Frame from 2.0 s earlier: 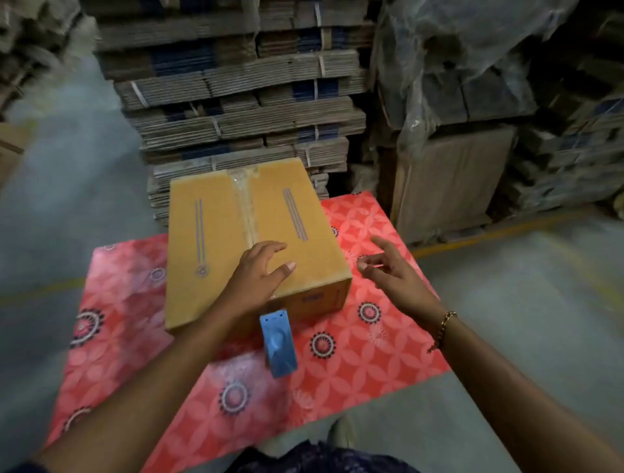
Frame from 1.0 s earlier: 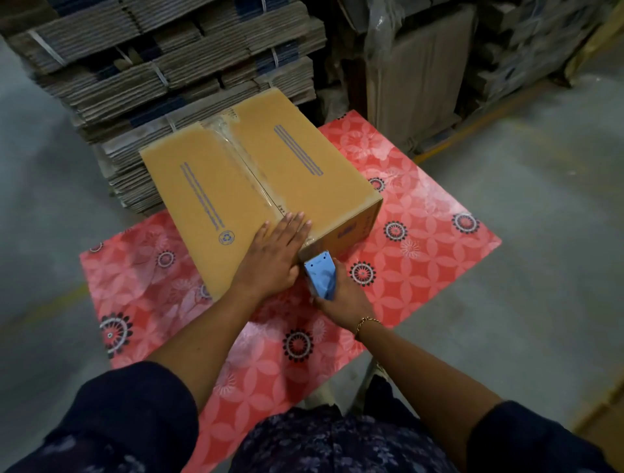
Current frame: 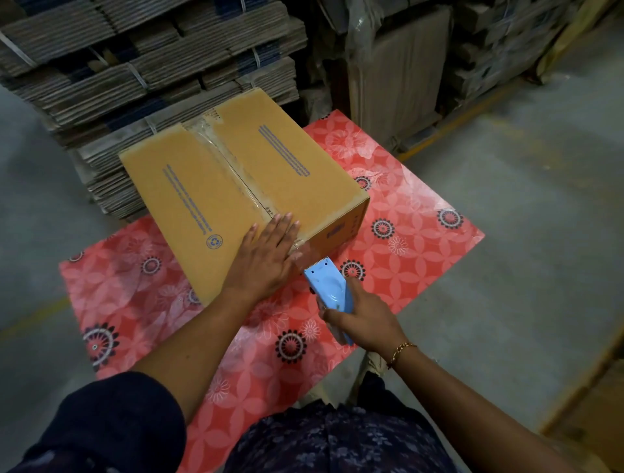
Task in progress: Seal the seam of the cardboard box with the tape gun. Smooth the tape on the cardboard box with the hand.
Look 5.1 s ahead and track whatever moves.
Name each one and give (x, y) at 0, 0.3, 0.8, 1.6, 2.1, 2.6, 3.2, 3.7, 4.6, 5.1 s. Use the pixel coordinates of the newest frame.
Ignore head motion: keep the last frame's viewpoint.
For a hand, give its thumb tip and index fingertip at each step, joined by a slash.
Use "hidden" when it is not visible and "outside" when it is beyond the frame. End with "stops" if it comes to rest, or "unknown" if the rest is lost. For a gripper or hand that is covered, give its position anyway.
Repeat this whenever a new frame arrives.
blue tape gun with clear tape roll: (331, 295) (331, 301) (336, 298) (336, 299) (330, 305) (334, 306) (339, 309) stops
left hand: (295, 252)/(292, 221) (293, 252)/(293, 221) (292, 251)/(291, 221) (294, 253)/(293, 222) (289, 251)/(292, 221) (289, 252)/(292, 220) (292, 251)/(293, 220) (291, 267)/(294, 220) (290, 259)/(293, 221) (305, 244)/(302, 210)
right hand: (322, 311)/(340, 292) (319, 284)/(321, 293) (324, 300)/(341, 290) (319, 296)/(343, 290) (334, 327)/(326, 290) (347, 324)/(323, 300) (314, 266)/(315, 266) (311, 263)/(314, 264) (324, 240)/(333, 234) (334, 221)/(326, 197)

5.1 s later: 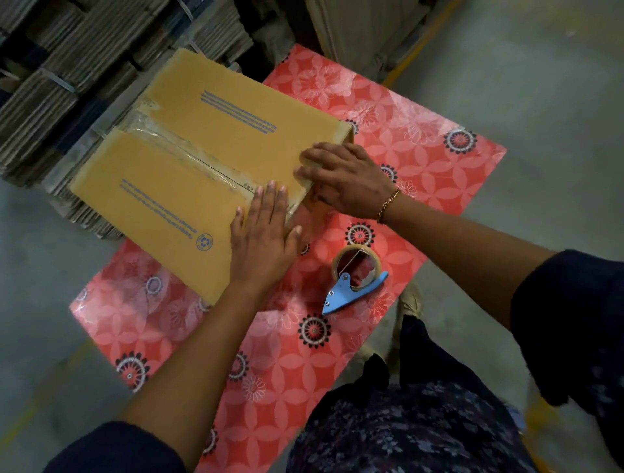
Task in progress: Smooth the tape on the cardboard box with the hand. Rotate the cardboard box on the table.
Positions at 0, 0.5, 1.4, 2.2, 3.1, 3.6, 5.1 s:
left hand: (294, 227)/(279, 190) (278, 217)/(284, 189) (281, 216)/(285, 188) (278, 207)/(277, 177) (276, 199)/(277, 173) (274, 198)/(274, 172) (233, 271)/(222, 284)
right hand: (319, 191)/(302, 165) (327, 180)/(327, 186) (332, 185)/(330, 189) (289, 185)/(303, 190) (309, 169)/(316, 188) (310, 164)/(320, 171) (321, 144)/(325, 111)

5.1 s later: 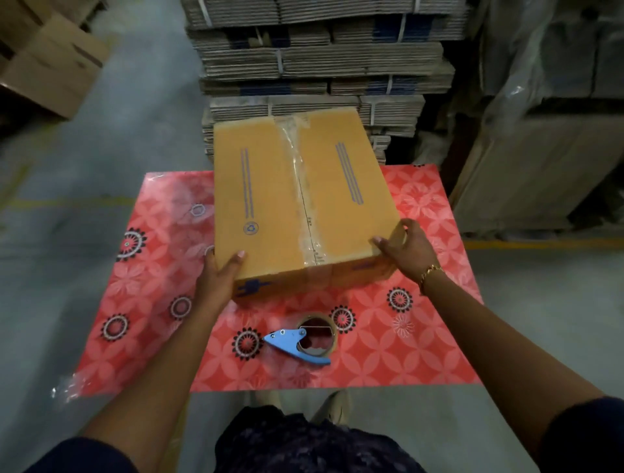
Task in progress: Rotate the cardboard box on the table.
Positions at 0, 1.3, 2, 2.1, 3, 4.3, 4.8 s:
blue tape gun with clear tape roll: (306, 340) (306, 340) (306, 340) (310, 338) (311, 281) (201, 128) (231, 194)
left hand: (244, 251)/(230, 251) (110, 251)/(118, 253) (249, 320)/(252, 319) (266, 325)/(269, 324) (260, 280)/(281, 299) (177, 128)/(219, 134) (221, 192)/(234, 190)
right hand: (374, 238)/(400, 222) (254, 244)/(272, 234) (333, 328)/(350, 334) (324, 330)/(345, 343) (333, 269)/(335, 256) (194, 217)/(199, 231) (234, 268)/(240, 279)

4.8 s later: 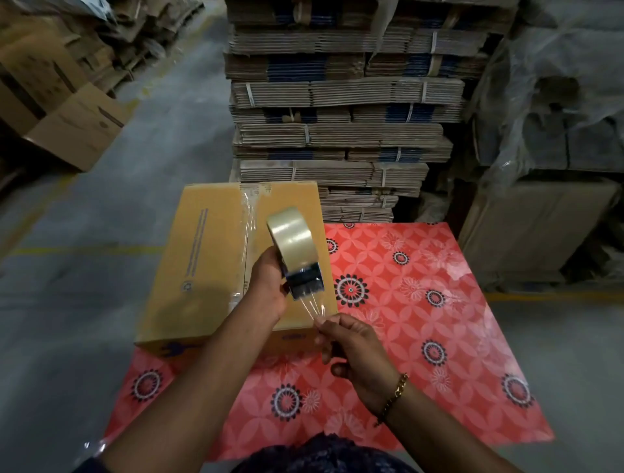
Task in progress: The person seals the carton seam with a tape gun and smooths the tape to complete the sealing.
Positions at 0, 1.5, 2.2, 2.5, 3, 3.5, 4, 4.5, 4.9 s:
blue tape gun with clear tape roll: (295, 252) (304, 281) stops
left hand: (289, 250)/(303, 248) (304, 334)/(306, 329) (307, 333)/(305, 331) (307, 332)/(304, 330) (310, 333)/(308, 331) (315, 326)/(308, 330) (315, 326)/(306, 330) (314, 328)/(301, 321) (298, 336)/(293, 327)
right hand: (313, 322)/(318, 333) (314, 332)/(309, 342) (331, 333)/(332, 328) (334, 329)/(332, 318) (330, 326)/(331, 326) (334, 324)/(330, 324) (324, 322)/(329, 320) (325, 322)/(330, 311) (349, 313)/(340, 305)

